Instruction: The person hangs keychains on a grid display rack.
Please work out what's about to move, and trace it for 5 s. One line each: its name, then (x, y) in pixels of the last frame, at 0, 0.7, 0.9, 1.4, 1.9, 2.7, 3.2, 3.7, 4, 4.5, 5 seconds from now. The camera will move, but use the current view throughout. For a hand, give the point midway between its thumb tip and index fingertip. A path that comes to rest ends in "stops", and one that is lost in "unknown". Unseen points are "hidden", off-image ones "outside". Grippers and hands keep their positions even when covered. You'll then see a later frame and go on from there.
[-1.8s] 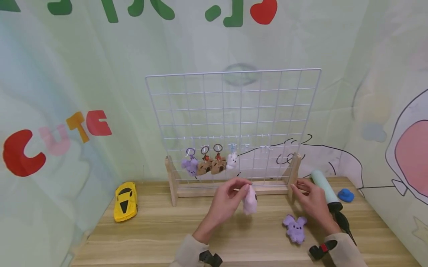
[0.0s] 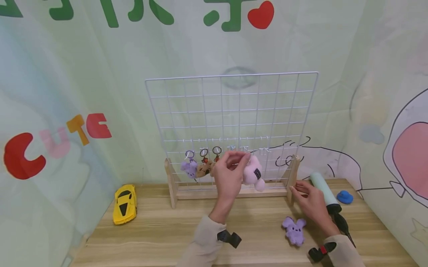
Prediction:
pink plush keychain: (253, 173) (253, 164) (252, 164) (245, 162) stops
purple bunny plush keychain: (294, 231) (294, 231) (294, 231) (294, 231) (294, 231) (295, 233) (290, 235) (285, 233) (282, 228) (281, 226) (277, 215)
left hand: (239, 154) (239, 149) (239, 150) (236, 158) (262, 189) (279, 225) (275, 227) (268, 227) (266, 224) (265, 220) (259, 214)

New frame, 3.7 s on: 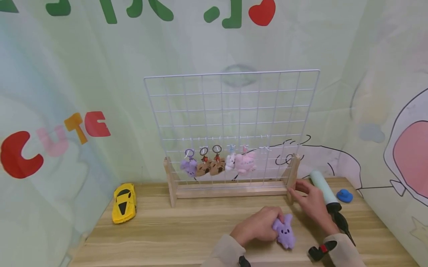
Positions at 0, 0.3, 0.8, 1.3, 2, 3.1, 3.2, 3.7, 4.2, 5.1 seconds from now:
purple bunny plush keychain: (285, 232) (282, 227) (281, 224) (277, 214) (273, 215) (259, 210) (261, 209) (261, 205) (266, 200) (276, 168)
left hand: (268, 226) (266, 223) (265, 219) (259, 213) (260, 212) (242, 197) (244, 195) (250, 190) (256, 181) (262, 154)

